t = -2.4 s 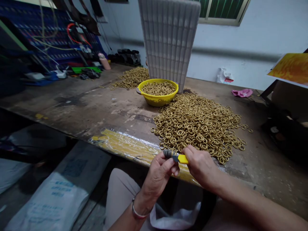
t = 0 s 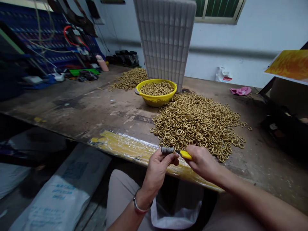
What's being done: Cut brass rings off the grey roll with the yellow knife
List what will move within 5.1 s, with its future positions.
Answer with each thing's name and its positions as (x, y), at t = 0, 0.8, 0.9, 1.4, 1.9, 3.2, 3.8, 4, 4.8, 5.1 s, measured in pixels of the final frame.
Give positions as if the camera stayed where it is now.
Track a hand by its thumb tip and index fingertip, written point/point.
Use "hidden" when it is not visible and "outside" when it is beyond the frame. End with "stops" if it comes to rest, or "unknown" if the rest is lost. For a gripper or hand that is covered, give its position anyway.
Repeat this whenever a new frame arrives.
yellow utility knife: (185, 155) (195, 142) (193, 144) (189, 150) (190, 149) (181, 161) (186, 148) (176, 152) (181, 159) (178, 161)
grey roll: (167, 151) (173, 163) (170, 156) (168, 152) (168, 151) (166, 157) (172, 178) (172, 185) (163, 162) (161, 159)
left hand: (175, 153)/(174, 154) (177, 167)/(176, 171) (178, 165)/(176, 167) (178, 161)/(175, 154) (177, 159)/(176, 154) (173, 160)/(173, 163) (175, 191)/(172, 192) (173, 204)/(169, 201) (169, 166)/(170, 168) (167, 163)/(169, 165)
right hand: (189, 158)/(188, 161) (197, 147)/(196, 148) (189, 147)/(191, 152) (179, 159)/(179, 161) (178, 155)/(183, 160) (187, 159)/(186, 162) (187, 152)/(187, 154) (176, 156)/(179, 156) (176, 162)/(177, 165) (184, 163)/(180, 163)

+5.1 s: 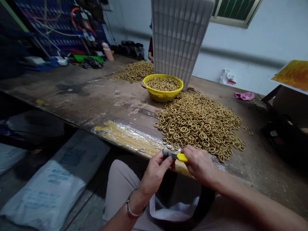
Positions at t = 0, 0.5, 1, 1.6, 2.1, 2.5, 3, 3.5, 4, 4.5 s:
yellow utility knife: (181, 157) (188, 140) (199, 134) (202, 138) (202, 141) (199, 144) (192, 150) (187, 153) (197, 143) (201, 143)
grey roll: (167, 153) (169, 160) (175, 168) (179, 144) (180, 145) (179, 144) (176, 146) (175, 147) (177, 151) (171, 145)
left hand: (173, 157)/(174, 159) (172, 164)/(174, 166) (178, 180)/(178, 180) (188, 151)/(184, 150) (187, 148)/(184, 150) (187, 149)/(185, 150) (183, 150)/(180, 152) (182, 152)/(180, 154) (183, 156)/(181, 163) (179, 146)/(179, 150)
right hand: (187, 160)/(184, 159) (194, 145)/(192, 145) (200, 137)/(202, 137) (190, 142)/(192, 142) (189, 149)/(188, 146) (189, 149)/(190, 151) (193, 150)/(190, 152) (192, 151)/(190, 153) (186, 144)/(185, 150) (187, 148)/(187, 151)

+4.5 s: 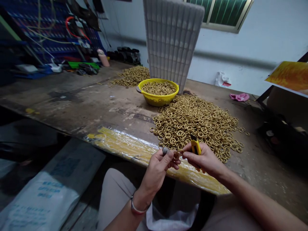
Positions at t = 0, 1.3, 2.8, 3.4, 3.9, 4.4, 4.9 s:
yellow utility knife: (196, 148) (184, 158) (191, 149) (182, 160) (182, 159) (191, 156) (189, 153)
grey roll: (166, 151) (167, 154) (173, 158) (166, 154) (166, 156) (165, 156) (167, 159)
left hand: (174, 152)/(174, 156) (174, 157)/(173, 161) (180, 163)/(179, 163) (172, 157)/(173, 162) (170, 160)/(173, 160) (168, 161)/(168, 163) (174, 163)/(174, 163)
right hand: (182, 154)/(182, 156) (188, 155)/(184, 156) (180, 156)/(181, 158) (189, 162)/(185, 163) (187, 156)/(185, 157) (194, 165)/(196, 160) (179, 160)/(180, 165)

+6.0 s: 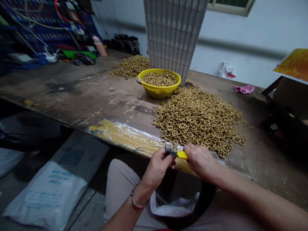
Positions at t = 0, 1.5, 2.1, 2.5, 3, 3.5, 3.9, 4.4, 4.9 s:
yellow utility knife: (182, 155) (186, 143) (188, 143) (182, 151) (182, 145) (187, 133) (194, 133) (189, 142) (181, 150)
left hand: (176, 153)/(175, 155) (176, 151)/(174, 154) (178, 155)/(179, 153) (174, 151)/(171, 156) (173, 156)/(171, 162) (172, 156)/(169, 159) (175, 150)/(174, 153) (178, 152)/(177, 152) (175, 151)/(172, 155)
right hand: (186, 153)/(184, 154) (173, 148)/(176, 151) (177, 148)/(178, 150) (188, 154)/(185, 155) (191, 144)/(189, 146) (187, 135)/(190, 135) (183, 136)/(186, 142) (180, 147)/(182, 152) (188, 149)/(185, 152)

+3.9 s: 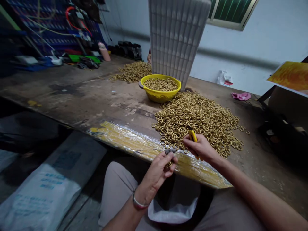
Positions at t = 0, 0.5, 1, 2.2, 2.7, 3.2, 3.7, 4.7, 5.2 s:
yellow utility knife: (193, 137) (188, 146) (181, 154) (190, 141) (189, 143) (182, 152) (191, 146) (191, 147) (182, 155)
left hand: (175, 153)/(174, 156) (177, 154)/(176, 155) (175, 153)/(172, 158) (178, 153)/(176, 152) (179, 149)/(178, 150) (175, 149)/(173, 152) (174, 157)/(172, 160) (180, 158)/(179, 158) (174, 155)/(173, 157)
right hand: (183, 140)/(185, 145) (180, 150)/(181, 155) (187, 152)/(184, 155) (181, 144)/(188, 149) (181, 147)/(183, 154) (189, 154)/(186, 154) (191, 148)/(191, 152) (179, 156)/(181, 154) (187, 157)/(183, 158)

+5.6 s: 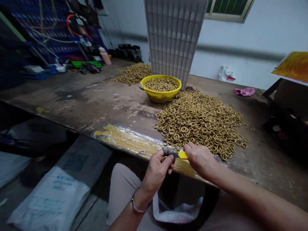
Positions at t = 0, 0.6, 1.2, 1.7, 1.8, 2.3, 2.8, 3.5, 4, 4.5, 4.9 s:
yellow utility knife: (182, 155) (202, 129) (193, 143) (195, 145) (194, 145) (188, 152) (187, 154) (196, 139) (202, 128) (204, 128) (206, 135)
grey roll: (167, 152) (169, 179) (178, 151) (181, 157) (181, 157) (170, 151) (170, 150) (176, 157) (179, 142) (177, 143) (174, 171)
left hand: (173, 155)/(173, 159) (171, 192)/(170, 188) (182, 158)/(183, 155) (186, 164)/(185, 165) (187, 165)/(186, 164) (178, 156)/(177, 158) (178, 153)/(177, 157) (180, 161)/(177, 168) (184, 147)/(181, 149) (179, 141)/(178, 147) (179, 184)/(175, 180)
right hand: (187, 153)/(185, 154) (204, 132)/(205, 132) (183, 152)/(190, 157) (186, 154)/(190, 154) (185, 153)/(188, 153) (191, 157)/(190, 160) (193, 156)/(190, 158) (202, 144)/(199, 145) (201, 130)/(202, 131) (204, 131)/(204, 132) (195, 138)/(196, 136)

